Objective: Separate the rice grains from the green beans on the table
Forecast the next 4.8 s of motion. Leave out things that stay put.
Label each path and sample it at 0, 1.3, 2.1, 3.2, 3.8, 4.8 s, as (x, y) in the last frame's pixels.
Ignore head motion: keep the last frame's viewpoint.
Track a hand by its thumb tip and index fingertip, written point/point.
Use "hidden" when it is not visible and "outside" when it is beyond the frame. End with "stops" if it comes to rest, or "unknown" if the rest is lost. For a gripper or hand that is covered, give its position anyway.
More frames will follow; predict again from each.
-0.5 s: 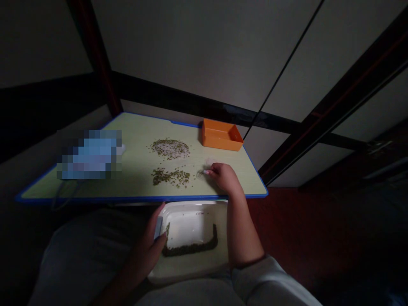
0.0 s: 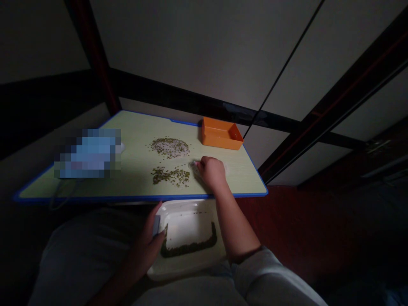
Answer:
white plastic tub: (189, 237) (190, 237) (190, 238) (190, 238) (195, 240) (207, 220)
small metal tweezers: (193, 162) (199, 177) (199, 178) (202, 168) hidden hidden
left hand: (163, 226)/(161, 204) (165, 227)/(164, 204) (165, 227)/(163, 205) (163, 233)/(162, 208) (154, 241)/(171, 211) unknown
right hand: (196, 163)/(200, 167) (202, 176)/(209, 181) (202, 177)/(208, 182) (203, 168)/(212, 175) (236, 218)/(238, 226) (235, 210)/(231, 217)

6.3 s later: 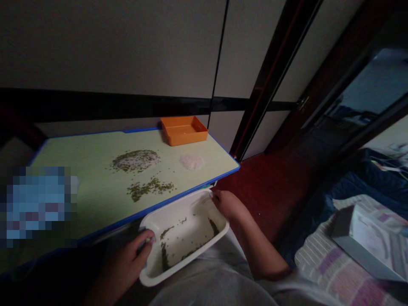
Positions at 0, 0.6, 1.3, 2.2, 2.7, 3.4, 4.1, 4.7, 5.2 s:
white plastic tub: (184, 236) (155, 253) (157, 253) (152, 255) (143, 261) (141, 258) (139, 261) (144, 265) (145, 271)
right hand: (210, 197)/(210, 200) (190, 210)/(190, 215) (191, 215)/(190, 216) (186, 213)/(188, 216) (181, 217)/(184, 218) (179, 221)/(181, 220) (167, 231)/(165, 234) (170, 228)/(180, 230) (168, 235)/(172, 235)

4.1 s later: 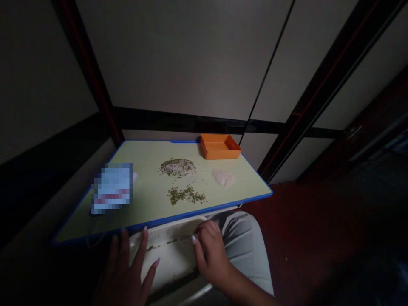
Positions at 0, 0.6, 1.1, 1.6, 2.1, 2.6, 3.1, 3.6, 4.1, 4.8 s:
white plastic tub: (171, 262) (171, 268) (170, 276) (171, 277) (169, 277) (169, 278) (170, 277) (170, 278) (171, 275) (176, 272)
small metal tweezers: (189, 238) (193, 238) (188, 243) (191, 245) (191, 247) (191, 247) (191, 245) (191, 248) (191, 245) (220, 191)
right hand: (197, 240)/(194, 243) (197, 238)/(205, 244) (193, 246)/(196, 247) (195, 248)/(197, 246) (195, 252)/(198, 250) (195, 252)/(197, 250) (196, 251)/(198, 250) (196, 253)/(198, 252) (196, 251)/(199, 252) (223, 191)/(222, 194)

